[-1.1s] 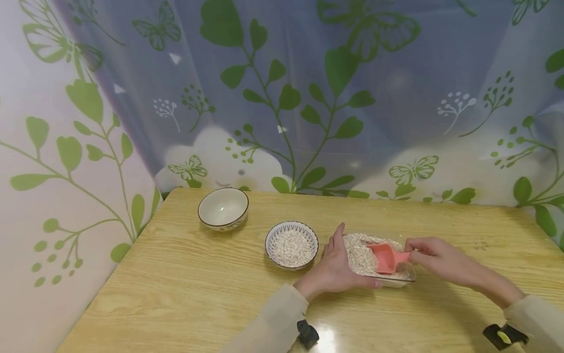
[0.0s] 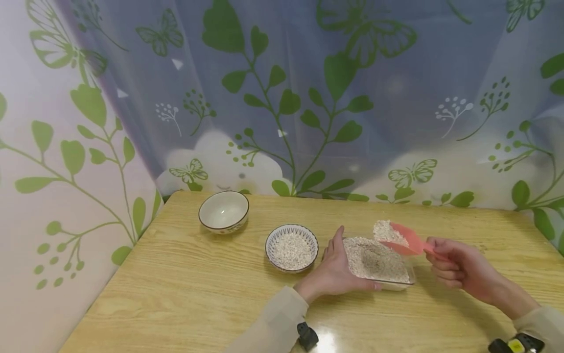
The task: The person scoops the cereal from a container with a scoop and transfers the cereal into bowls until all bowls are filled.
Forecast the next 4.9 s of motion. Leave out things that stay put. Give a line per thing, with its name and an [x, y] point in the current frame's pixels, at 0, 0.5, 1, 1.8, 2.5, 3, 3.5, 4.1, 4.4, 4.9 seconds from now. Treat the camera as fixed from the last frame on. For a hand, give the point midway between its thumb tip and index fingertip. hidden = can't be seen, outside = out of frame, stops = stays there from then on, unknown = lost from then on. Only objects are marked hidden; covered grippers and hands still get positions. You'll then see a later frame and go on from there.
pink plastic scoop: [403, 240] [401, 230] [404, 226] [387, 224] [362, 221] [336, 221] [315, 239] [304, 240] [300, 243] [304, 237]
left hand: [357, 248] [357, 248] [345, 228] [286, 229] [287, 242] stops
right hand: [427, 250] [423, 243] [423, 241] [413, 238] [392, 233] [364, 230] [340, 243] [325, 250] [317, 252] [325, 246]

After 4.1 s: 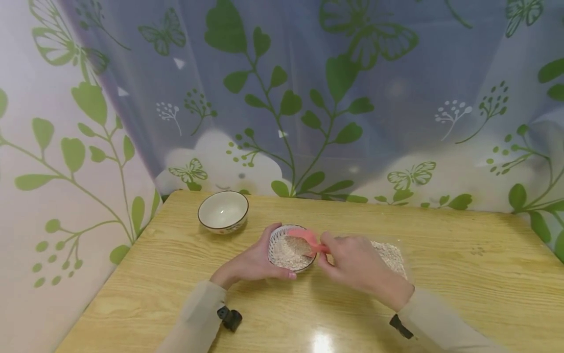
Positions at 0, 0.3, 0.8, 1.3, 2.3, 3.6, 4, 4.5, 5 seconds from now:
pink plastic scoop: [304, 240] [299, 243] [304, 237] [309, 236] [387, 251] [385, 261] stops
small blue-patterned bowl: [293, 249] [292, 249] [292, 250] [292, 249] [295, 251] [294, 249] [294, 250] [294, 241] [301, 214]
left hand: [287, 243] [286, 243] [287, 243] [287, 243] [299, 247] [300, 248] [301, 250] [302, 240] [309, 214]
right hand: [324, 251] [317, 252] [324, 247] [328, 246] [414, 250] [401, 255] [403, 258] stops

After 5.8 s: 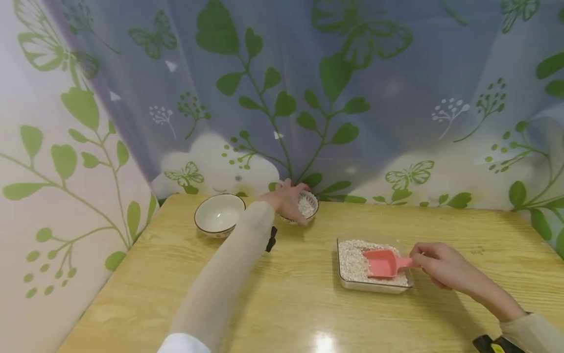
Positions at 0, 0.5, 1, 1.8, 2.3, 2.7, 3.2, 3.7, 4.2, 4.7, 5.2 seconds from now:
cream bowl with dark rim: [219, 215] [219, 215] [219, 215] [219, 215] [221, 213] [221, 214] [223, 216] [238, 226] [258, 242] [272, 248] [275, 249]
left hand: [307, 204] [308, 205] [294, 213] [247, 209] [244, 210] [244, 210] [246, 213] [260, 224] [279, 242] [292, 248] [295, 250]

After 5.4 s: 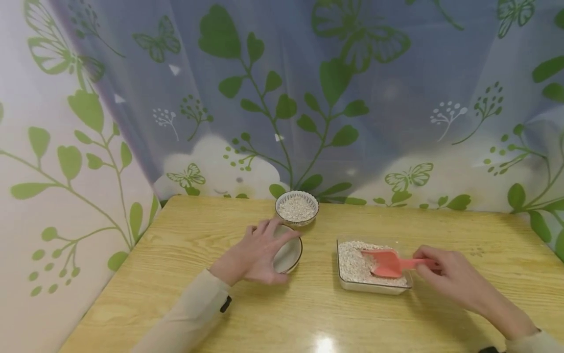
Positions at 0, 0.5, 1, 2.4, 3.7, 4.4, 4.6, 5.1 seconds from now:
pink plastic scoop: [388, 264] [393, 255] [384, 250] [404, 265] [379, 263] stops
left hand: [296, 250] [335, 254] [345, 253] [350, 253] stops
right hand: [407, 260] [418, 260] [407, 259] [414, 255] [395, 261] [385, 262] stops

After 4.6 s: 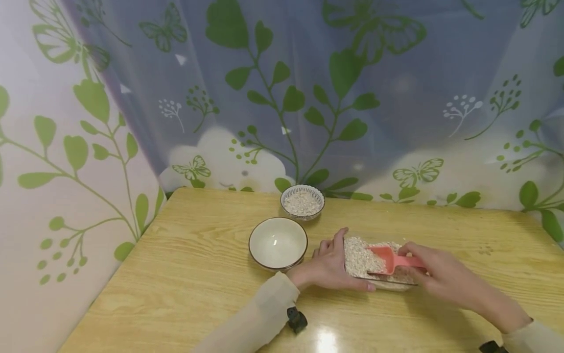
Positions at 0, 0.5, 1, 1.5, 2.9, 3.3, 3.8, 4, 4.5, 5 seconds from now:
pink plastic scoop: [384, 260] [382, 260] [389, 255] [400, 244] [395, 241] stops
left hand: [357, 250] [357, 250] [357, 250] [359, 247] [346, 234] [298, 229] [280, 236] [279, 239] [278, 240] [284, 241]
right hand: [391, 260] [390, 259] [401, 258] [413, 253] [410, 250] [413, 250] [412, 248] stops

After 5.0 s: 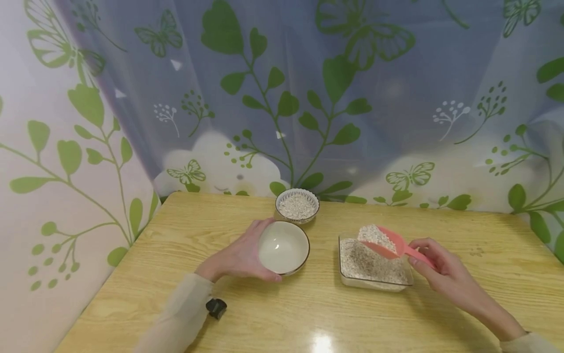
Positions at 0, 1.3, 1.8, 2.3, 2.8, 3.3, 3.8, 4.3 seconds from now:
pink plastic scoop: [386, 243] [356, 240] [331, 240] [313, 240] stops
cream bowl with dark rim: [283, 249] [300, 252] stops
left hand: [279, 244] [295, 245] stops
right hand: [401, 251] [373, 247] [348, 245] [335, 242] [335, 253] [334, 251] [332, 254] [332, 247]

